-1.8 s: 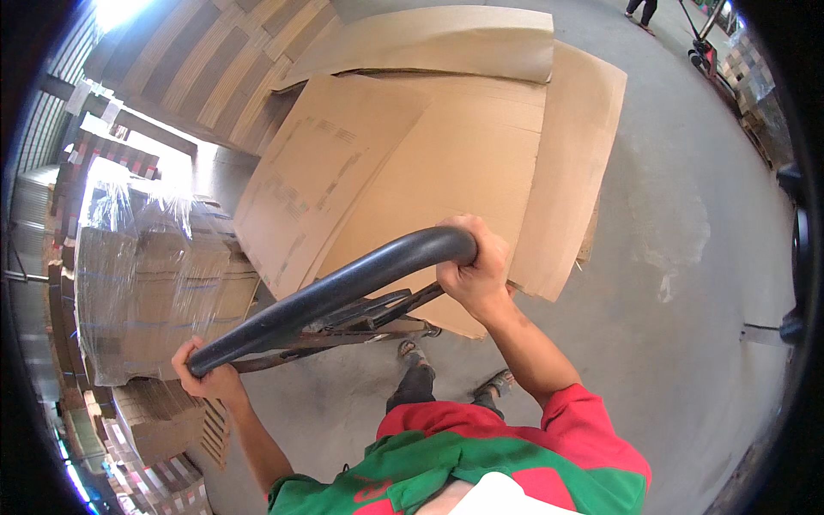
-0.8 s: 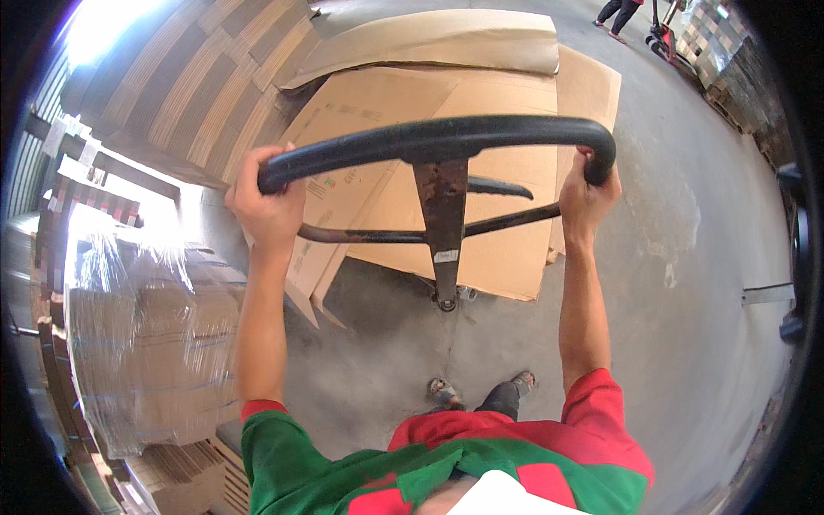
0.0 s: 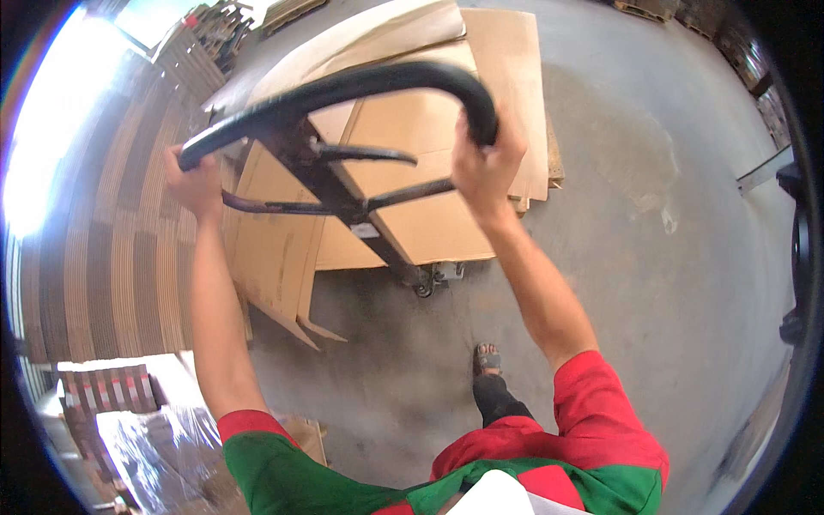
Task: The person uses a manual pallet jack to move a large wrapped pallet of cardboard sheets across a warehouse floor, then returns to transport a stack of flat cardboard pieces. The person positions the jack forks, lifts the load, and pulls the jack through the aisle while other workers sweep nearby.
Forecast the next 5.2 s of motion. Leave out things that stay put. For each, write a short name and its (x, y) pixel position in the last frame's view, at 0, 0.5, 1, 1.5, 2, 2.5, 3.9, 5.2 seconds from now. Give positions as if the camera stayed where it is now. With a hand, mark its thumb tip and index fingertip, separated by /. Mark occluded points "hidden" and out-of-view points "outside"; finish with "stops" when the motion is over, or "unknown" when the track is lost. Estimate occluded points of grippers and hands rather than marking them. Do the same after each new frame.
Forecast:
manual pallet jack with black handle: (354, 212) (362, 157) (359, 150) (368, 153) (366, 153) (358, 244) (336, 185) (339, 232)
stack of flat cardboard sheets: (386, 135) (373, 91) (360, 88) (409, 71) (403, 72) (456, 112) (380, 93) (311, 161)
wooden pallet: (554, 161) (529, 123) (541, 123) (551, 122) (549, 120) (592, 160) (524, 150) hidden
left hand: (198, 138)/(191, 149) (259, 69)/(253, 83) (286, 51)/(277, 66) (273, 56)/(265, 72) (273, 65)/(263, 81) (192, 178)/(193, 200) (235, 130)/(231, 140) (263, 261)/(266, 269)
right hand: (467, 121)/(472, 120) (481, 113)/(485, 114) (482, 132)/(489, 137) (472, 135)/(478, 133) (461, 144)/(469, 143) (403, 233)/(414, 258) (439, 166)/(441, 168) (460, 152)/(458, 156)

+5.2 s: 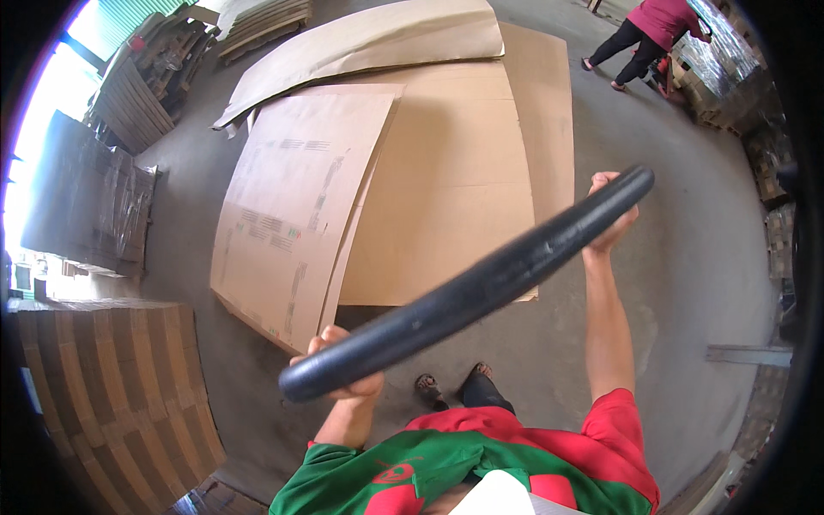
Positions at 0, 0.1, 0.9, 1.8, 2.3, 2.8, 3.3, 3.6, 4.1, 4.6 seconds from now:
manual pallet jack with black handle: (470, 294) (453, 299) (385, 357) (376, 365) (365, 365) (364, 371) (365, 371) (355, 360) (494, 209) (572, 96)
stack of flat cardboard sheets: (406, 174) (398, 189) (466, 283) (366, 315) (333, 329) (332, 341) (332, 318) (345, 328) (506, 168) (575, 72)
wooden pallet: hidden hidden (606, 355) (476, 415) hidden hidden hidden hidden hidden hidden
left hand: (336, 353)/(335, 359) (313, 355)/(317, 357) (238, 219)/(244, 238) (307, 188)/(309, 198) (280, 199)/(284, 204) (274, 196)/(279, 201) (279, 198)/(286, 200) (279, 191)/(279, 195) (410, 67)/(398, 79) (489, 8)/(474, 16)
right hand: (601, 181)/(595, 184) (598, 188)/(592, 191) (542, 375)/(542, 378) (499, 444)/(508, 447) (495, 437)/(501, 444) (493, 446)/(503, 453) (499, 439)/(508, 452) (478, 436)/(491, 446) (611, 256)/(624, 260) (656, 117)/(666, 116)

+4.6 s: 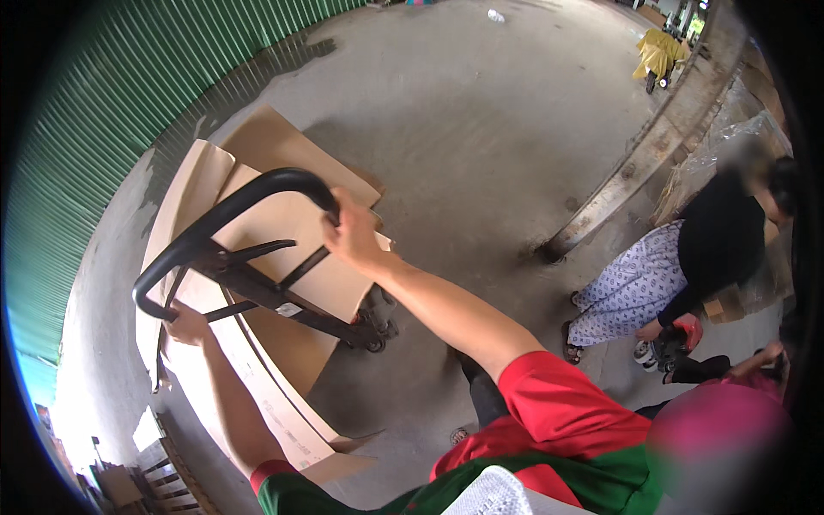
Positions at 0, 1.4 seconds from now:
stack of flat cardboard sheets: (251, 277) (306, 36)
left hand: (172, 299)/(177, 312) (424, 87)/(422, 91)
right hand: (325, 217)/(329, 200) (526, 52)/(529, 52)

